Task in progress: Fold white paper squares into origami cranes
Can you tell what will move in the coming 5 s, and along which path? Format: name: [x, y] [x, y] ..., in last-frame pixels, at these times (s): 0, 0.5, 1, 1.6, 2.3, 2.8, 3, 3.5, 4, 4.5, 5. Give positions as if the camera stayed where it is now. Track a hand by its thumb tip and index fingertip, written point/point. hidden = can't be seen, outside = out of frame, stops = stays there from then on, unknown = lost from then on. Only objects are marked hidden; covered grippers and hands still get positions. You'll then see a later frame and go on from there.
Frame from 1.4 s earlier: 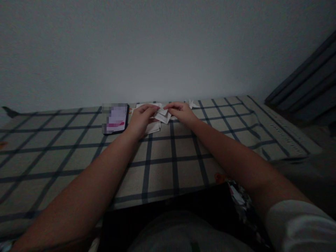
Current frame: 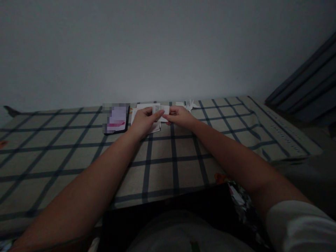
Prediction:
left hand: [164, 111]/[163, 112] [161, 108]/[159, 112] [164, 110]/[157, 113] [160, 107]/[155, 112] [157, 103]/[160, 106] [156, 111]/[157, 105] [156, 106]/[157, 105] [157, 104]/[158, 102] [159, 115]/[159, 104] [159, 113]/[158, 109] [160, 112]/[159, 110]
right hand: [161, 116]/[165, 118] [161, 116]/[163, 117] [163, 112]/[168, 112] [165, 104]/[167, 111] [163, 116]/[161, 116] [162, 119]/[160, 111] [162, 117]/[161, 111] [164, 111]/[161, 109] [164, 111]/[161, 110] [163, 116]/[159, 110] [165, 110]/[161, 111]

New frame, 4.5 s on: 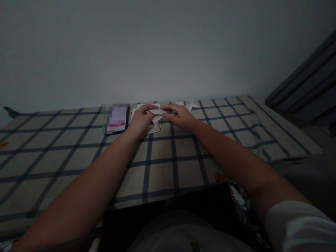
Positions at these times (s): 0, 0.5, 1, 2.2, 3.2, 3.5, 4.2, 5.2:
left hand: [159, 113]/[157, 109] [160, 112]/[159, 110] [159, 109]/[158, 111] [161, 113]/[161, 114] [161, 109]/[160, 110] [162, 112]/[161, 112] [164, 110]/[162, 112] [163, 114]/[160, 118]
right hand: [163, 116]/[159, 110] [165, 110]/[161, 111] [165, 109]/[165, 113] [163, 115]/[167, 111] [165, 111]/[161, 109] [165, 110]/[162, 110] [165, 111]/[162, 110] [165, 115]/[162, 106]

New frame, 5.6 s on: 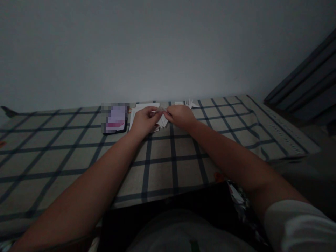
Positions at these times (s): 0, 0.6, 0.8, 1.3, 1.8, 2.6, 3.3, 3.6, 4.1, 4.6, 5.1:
right hand: [165, 113]/[169, 115] [162, 114]/[168, 118] [163, 109]/[167, 117] [162, 111]/[166, 112] [162, 118]/[163, 113] [162, 115]/[167, 115] [162, 117]/[167, 115] [163, 117]/[167, 116] [162, 120]/[166, 118] stops

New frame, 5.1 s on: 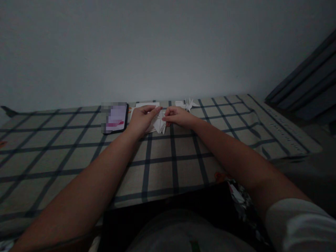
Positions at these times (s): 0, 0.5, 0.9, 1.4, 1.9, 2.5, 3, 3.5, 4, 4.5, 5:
partly folded white origami paper: [160, 121] [159, 120] [162, 115] [160, 115] [160, 115] [158, 113] [158, 113] [158, 110] stops
right hand: [161, 120]/[166, 117] [162, 120]/[166, 118] [163, 112]/[169, 111] [162, 113]/[167, 111] [163, 113]/[168, 112] [162, 114]/[164, 110] [162, 114]/[164, 109] [163, 111]/[166, 106] [164, 110]/[167, 105] [163, 113]/[165, 108] [164, 112]/[164, 106]

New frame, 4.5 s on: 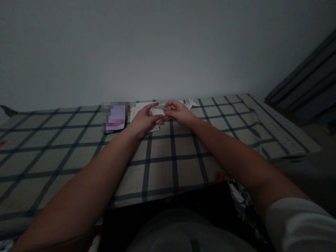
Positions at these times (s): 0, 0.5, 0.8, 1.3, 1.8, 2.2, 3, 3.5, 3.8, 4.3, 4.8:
partly folded white origami paper: [159, 111] [158, 109] [158, 110] [160, 110] [163, 112] [160, 108] [165, 114] [166, 117] stops
left hand: [165, 117]/[160, 104] [163, 117]/[159, 103] [163, 119]/[158, 104] [163, 120]/[160, 105] [163, 122]/[161, 106] [159, 113]/[152, 101] [162, 111]/[159, 111] [164, 111]/[162, 112] stops
right hand: [163, 113]/[165, 108] [164, 112]/[164, 106] [162, 111]/[165, 111] [163, 109]/[168, 112] [166, 105]/[170, 110] [170, 108]/[172, 109] [165, 104]/[169, 107] [164, 109]/[168, 111] [164, 111]/[167, 111] [164, 111]/[167, 112] [163, 114]/[166, 116]

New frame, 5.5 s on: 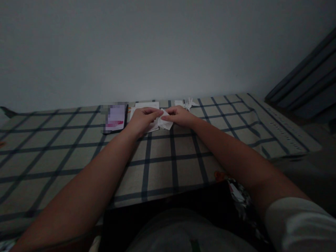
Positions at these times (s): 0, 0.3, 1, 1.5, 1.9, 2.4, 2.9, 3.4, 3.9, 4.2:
partly folded white origami paper: [165, 120] [164, 120] [164, 121] [166, 114] [166, 114] [161, 108] [160, 109] [163, 113] [164, 115] [161, 108]
right hand: [161, 119]/[164, 121] [161, 118]/[163, 121] [160, 119]/[163, 121] [163, 111]/[167, 114] [162, 109]/[166, 112] [164, 104]/[163, 109] [163, 103]/[163, 111] [161, 107]/[165, 113] [161, 109]/[166, 114] [165, 99]/[166, 111]

